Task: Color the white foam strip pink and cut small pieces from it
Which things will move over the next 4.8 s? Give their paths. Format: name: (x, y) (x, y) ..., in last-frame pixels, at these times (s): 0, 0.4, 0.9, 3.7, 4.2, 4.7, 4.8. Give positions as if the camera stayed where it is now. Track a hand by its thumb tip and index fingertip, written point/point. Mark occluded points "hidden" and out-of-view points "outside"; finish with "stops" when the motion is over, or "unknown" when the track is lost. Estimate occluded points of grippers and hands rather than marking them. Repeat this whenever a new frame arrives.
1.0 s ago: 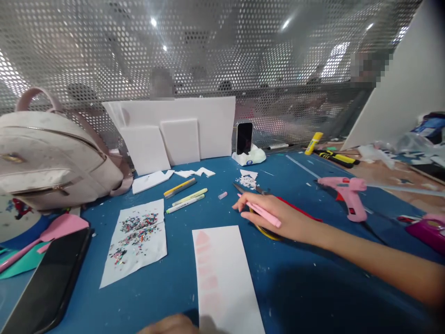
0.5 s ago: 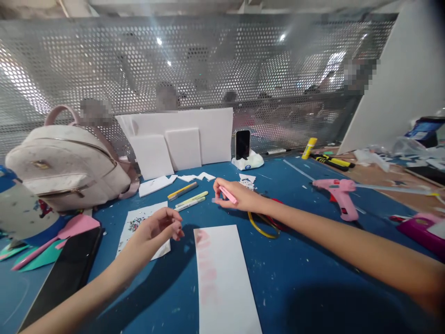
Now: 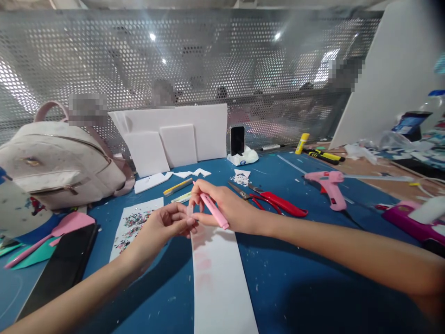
white foam strip with pink coloring: (220, 280) (220, 280) (220, 280) (220, 280) (220, 280) (220, 280) (214, 237)
pink marker: (214, 211) (230, 193) (220, 202) (212, 196) stops
translucent pink marker cap: (190, 211) (197, 222) (196, 217) (218, 206) stops
red utility knife: (282, 204) (282, 204) (282, 204) (280, 198) (236, 194) (232, 209) (233, 208)
right hand: (195, 220)/(199, 205) (214, 181)/(218, 209) (207, 189)/(209, 214) (268, 193)/(252, 181) (219, 197)/(215, 200) (207, 214)/(211, 216) (208, 215)/(212, 216)

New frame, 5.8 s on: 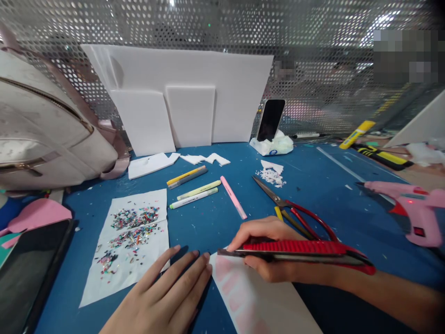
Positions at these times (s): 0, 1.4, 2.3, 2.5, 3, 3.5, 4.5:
white foam strip with pink coloring: (261, 302) (264, 306) (263, 311) (262, 311) (261, 312) (261, 312) (264, 322)
red utility knife: (296, 251) (297, 256) (318, 284) (317, 284) (325, 290) (326, 299) (316, 311)
left hand: (189, 296)/(214, 272) (185, 298)/(213, 271) (183, 297)/(213, 270) (184, 297)/(213, 270) (184, 298)/(213, 271) (184, 297)/(214, 269) (197, 326)/(201, 314)
right hand: (249, 259)/(231, 255) (248, 260)/(232, 259) (247, 269)/(242, 264) (248, 272)/(242, 266) (254, 275)/(249, 269) (256, 278)/(254, 276) (263, 275)/(267, 262)

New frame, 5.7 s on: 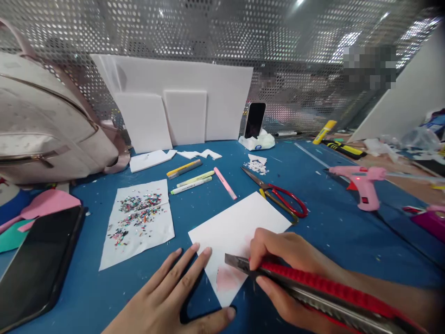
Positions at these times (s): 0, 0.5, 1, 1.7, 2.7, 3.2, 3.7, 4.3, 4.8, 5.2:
white foam strip with pink coloring: (238, 237) (239, 237) (238, 236) (238, 235) (239, 239) (239, 240) (240, 240) (239, 243) (262, 258) (260, 237)
red utility knife: (323, 292) (294, 310) (296, 305) (293, 303) (298, 319) hidden hidden (278, 212) (353, 243) (310, 304)
left hand: (202, 313)/(237, 306) (198, 309)/(233, 305) (198, 306)/(238, 308) (199, 307)/(235, 306) (198, 309)/(237, 308) (198, 311)/(237, 305) (196, 312)/(239, 307) (198, 316)/(235, 312) outside/(213, 295) outside/(214, 294)
right hand: (259, 278)/(259, 271) (262, 291)/(256, 295) (263, 287)/(251, 289) (259, 285)/(254, 298) (277, 298)/(267, 315) unknown

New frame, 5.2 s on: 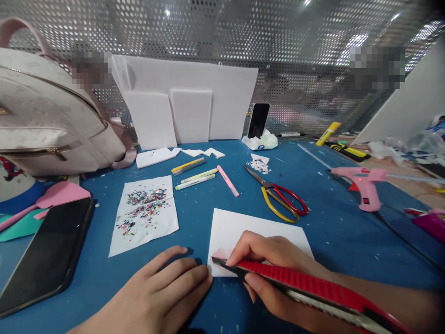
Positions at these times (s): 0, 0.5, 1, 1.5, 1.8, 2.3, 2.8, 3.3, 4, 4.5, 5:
white foam strip with pink coloring: (261, 230) (261, 228) (260, 232) (261, 234) (261, 236) (268, 253) (276, 263) (275, 268) (274, 269) (276, 273) (275, 275)
red utility knife: (306, 288) (296, 283) (288, 296) (277, 299) (283, 302) (264, 317) (272, 332) outside outside hidden hidden
left hand: outside/(216, 281) outside/(216, 283) outside/(215, 280) outside/(216, 281) outside/(216, 282) (200, 297)/(213, 275) (218, 322)/(237, 248) (211, 307)/(237, 249) (213, 310)/(238, 248) (215, 313)/(239, 249) (214, 308)/(241, 250)
right hand: (245, 278)/(233, 270) (238, 274)/(227, 265) (237, 280)/(228, 271) (232, 282)/(223, 278) (244, 286)/(232, 285) (245, 313)/(234, 303) outside/(247, 328) outside/(251, 331) outside unknown

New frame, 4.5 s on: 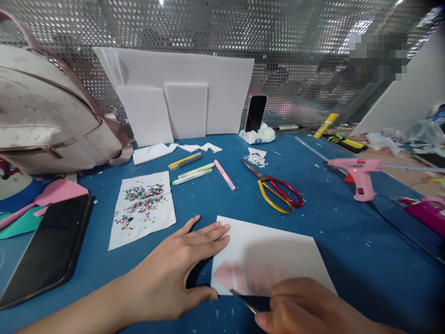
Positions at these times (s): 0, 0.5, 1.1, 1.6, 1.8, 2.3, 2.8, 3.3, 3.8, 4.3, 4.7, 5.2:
white foam strip with pink coloring: (269, 261) (268, 263) (273, 262) (284, 268) (275, 264) (258, 251) (256, 250) stops
red utility knife: hidden hidden (289, 221) (293, 205) (291, 205) (296, 202) (299, 209) (299, 209) (298, 209) (298, 210) (299, 211) (303, 207)
small triangular white foam piece: hidden hidden hidden hidden hidden hidden hidden (198, 229) (199, 231) (198, 232) (196, 235) (195, 243)
left hand: (211, 299)/(234, 239) (211, 294)/(236, 240) (210, 275)/(220, 247) (203, 247)/(208, 239) (201, 241)/(207, 232) (216, 250)/(215, 241) (208, 228)/(210, 231) (208, 227)/(206, 235) (209, 230)/(207, 237) (210, 233)/(201, 240) (205, 237)/(201, 244) (199, 244)/(203, 245)

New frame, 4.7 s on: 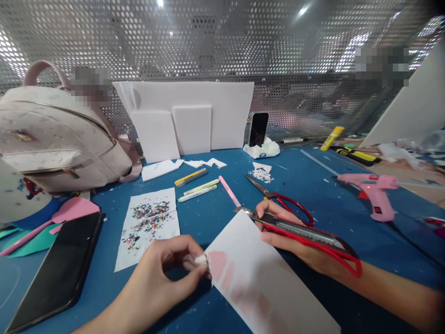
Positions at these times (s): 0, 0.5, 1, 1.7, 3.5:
white foam strip with pink coloring: (264, 281) (262, 277) (274, 271) (262, 274) (257, 275)
red utility knife: (307, 237) (311, 232) (309, 222) (309, 237) (354, 229)
small triangular white foam piece: (201, 260) (200, 269) (202, 312) hidden (202, 257)
left hand: (210, 263)/(206, 270) (203, 271)/(208, 273) (205, 309)/(222, 319) (213, 250)/(215, 249) (219, 309)/(225, 300)
right hand: (260, 234)/(262, 220) (262, 232)/(263, 218) (265, 220)/(267, 210) (263, 227)/(265, 215) (273, 218)/(285, 224)

